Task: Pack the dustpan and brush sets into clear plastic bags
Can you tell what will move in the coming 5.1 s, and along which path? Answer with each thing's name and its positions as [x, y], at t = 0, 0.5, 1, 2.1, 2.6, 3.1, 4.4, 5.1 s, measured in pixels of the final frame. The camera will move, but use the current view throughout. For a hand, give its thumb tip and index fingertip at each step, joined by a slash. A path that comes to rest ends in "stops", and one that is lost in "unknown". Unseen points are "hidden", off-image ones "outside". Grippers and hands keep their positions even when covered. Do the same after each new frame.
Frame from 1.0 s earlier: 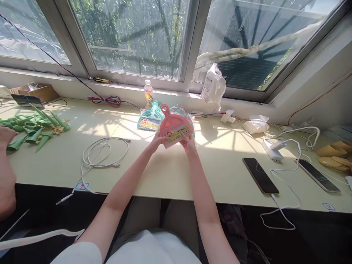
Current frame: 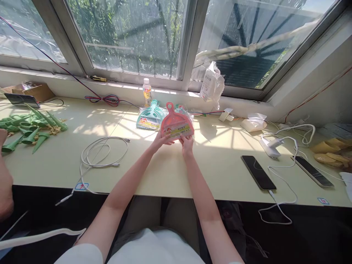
pink dustpan and brush set in clear bag: [176, 124] [182, 125] [166, 120] [171, 126] [160, 127] [143, 125] [153, 118] [153, 118]
left hand: [173, 134]/[172, 125] [175, 135]/[177, 130] [161, 129]/[160, 124] [161, 129]/[166, 131] [151, 132]/[148, 127] [135, 132]/[132, 130] [148, 128]/[151, 123] [154, 131]/[159, 132]
right hand: [180, 133]/[184, 131] [185, 133]/[189, 130] [184, 129]/[182, 132] [181, 133]/[183, 126] [169, 138]/[174, 134] [158, 145]/[158, 136] [216, 135]/[215, 139] [199, 131]/[197, 132]

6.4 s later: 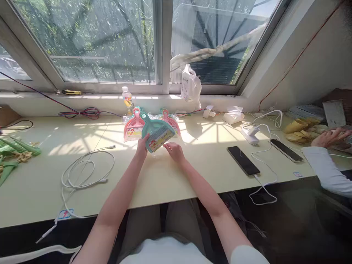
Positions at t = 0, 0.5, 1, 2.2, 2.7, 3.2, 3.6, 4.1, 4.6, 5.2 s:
teal dustpan: [156, 133] [165, 135] [160, 142] [167, 140] [179, 130] [170, 136] [174, 148] [171, 152] [172, 154] [174, 156]
small teal brush: [157, 133] [164, 134] [161, 141] [168, 138] [181, 129] [171, 135] [174, 148] [168, 152] [195, 148] [206, 157]
colorful paper label card: [161, 139] [168, 141] [166, 145] [171, 147] [188, 138] [180, 144] [214, 147] [203, 153] stops
clear plastic bag: [156, 131] [162, 133] [153, 141] [142, 145] [112, 145] [126, 153] stops
left hand: [150, 132]/[151, 133] [155, 139]/[159, 135] [137, 132]/[141, 127] [148, 141]/[148, 142] [122, 137]/[107, 134] [161, 137]/[162, 136] [164, 140]/[165, 142] [163, 142]/[166, 143] unknown
right hand: [163, 145]/[162, 149] [172, 139]/[175, 137] [171, 142]/[171, 139] [176, 139]/[178, 136] [188, 133]/[189, 132] [180, 136]/[182, 135] [210, 137]/[216, 132] [166, 142]/[170, 142] [194, 138]/[197, 139] [205, 149]/[208, 148]

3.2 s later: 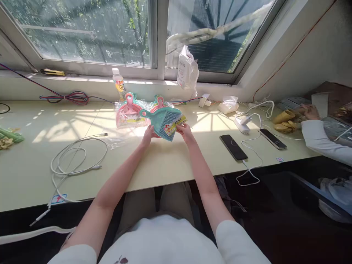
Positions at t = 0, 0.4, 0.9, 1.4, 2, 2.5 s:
teal dustpan: [164, 122] [168, 134] [164, 137] [167, 140] [169, 142] [177, 148]
small teal brush: [166, 121] [167, 135] [162, 137] [191, 132] [200, 142] [179, 149]
colorful paper label card: [174, 125] [208, 133] [197, 133] stops
left hand: [155, 125]/[157, 124] [159, 128]/[159, 130] [157, 129]/[160, 131] unknown
right hand: [175, 124]/[176, 123] [204, 126]/[210, 121] [161, 130]/[164, 130] [189, 125]/[191, 127] [199, 137]/[202, 136] [174, 141]/[176, 140]

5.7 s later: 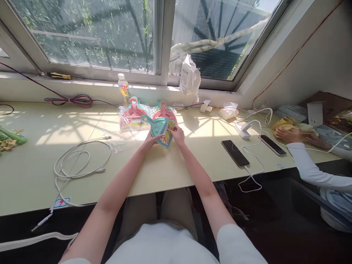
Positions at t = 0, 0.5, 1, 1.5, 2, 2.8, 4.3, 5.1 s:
teal dustpan: [160, 131] [158, 126] [159, 127] [164, 127] [165, 128] [161, 126] [162, 128] [166, 123]
small teal brush: [161, 130] [159, 126] [160, 126] [164, 126] [166, 127] [163, 125] [162, 127] [166, 123]
colorful paper label card: [168, 133] [165, 128] [168, 129] [171, 130] [172, 131] [171, 129] [170, 127] [171, 124]
clear plastic bag: [122, 144] [122, 144] [122, 144] [121, 139] [122, 135] [136, 123] [154, 116] [162, 115]
left hand: [163, 135]/[160, 128] [161, 135]/[156, 127] [164, 135]/[158, 126] [129, 127]/[118, 119] [128, 133]/[127, 127] [134, 130]/[131, 120] [155, 127]/[155, 124] [163, 133]/[162, 129]

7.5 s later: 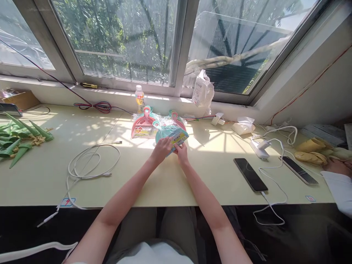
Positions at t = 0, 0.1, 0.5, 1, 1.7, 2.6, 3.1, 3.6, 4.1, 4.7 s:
teal dustpan: [171, 136] [169, 137] [160, 145] [162, 145] [163, 144] [175, 134] [185, 133] [174, 133] [166, 133] [168, 138]
small teal brush: [172, 133] [171, 134] [159, 140] [163, 140] [164, 140] [175, 133] [185, 132] [174, 132] [166, 132] [168, 138]
colorful paper label card: [179, 139] [178, 139] [168, 148] [169, 146] [170, 146] [177, 140] [186, 139] [177, 138] [167, 138] [169, 143]
clear plastic bag: [169, 133] [169, 134] [160, 143] [162, 143] [163, 143] [175, 133] [186, 131] [174, 132] [166, 133] [168, 138]
left hand: [168, 145]/[173, 145] [169, 146]/[174, 145] [163, 144]/[169, 138] [165, 144]/[170, 137] [167, 144]/[169, 136] [162, 136]/[148, 128] [176, 143]/[179, 140] [172, 143]/[169, 138] [159, 141]/[159, 136] [160, 143]/[159, 141]
right hand: [174, 143]/[176, 141] [172, 143]/[175, 141] [165, 148]/[168, 145] [166, 147]/[169, 145] [167, 147]/[169, 144] [177, 141]/[180, 140] [186, 139]/[187, 138] [176, 141]/[177, 140] [183, 141]/[182, 134] [176, 149]/[176, 139]

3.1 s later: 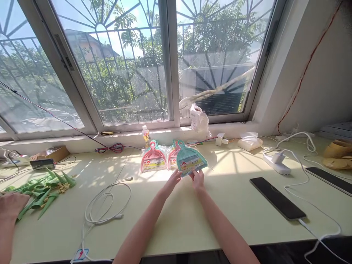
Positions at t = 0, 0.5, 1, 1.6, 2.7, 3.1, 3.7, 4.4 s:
teal dustpan: [190, 159] [180, 161] [172, 162] [175, 168] [176, 166] [178, 168] [180, 163] [183, 160]
small teal brush: [190, 158] [180, 160] [172, 162] [175, 167] [176, 165] [178, 167] [180, 163] [183, 159]
colorful paper label card: [192, 165] [183, 166] [174, 167] [176, 172] [177, 173] [179, 176] [181, 171] [183, 167]
clear plastic bag: [190, 158] [180, 160] [172, 162] [175, 168] [176, 166] [178, 167] [180, 163] [183, 159]
left hand: [182, 171]/[186, 168] [179, 171]/[176, 167] [167, 171]/[167, 166] [168, 173]/[168, 171] [172, 174]/[173, 171] [173, 174]/[173, 170] [173, 169]/[165, 160] [176, 173]/[174, 169]
right hand: [191, 166]/[193, 164] [183, 169]/[184, 168] [190, 168]/[188, 161] [183, 178]/[182, 166] [188, 168]/[185, 166] unknown

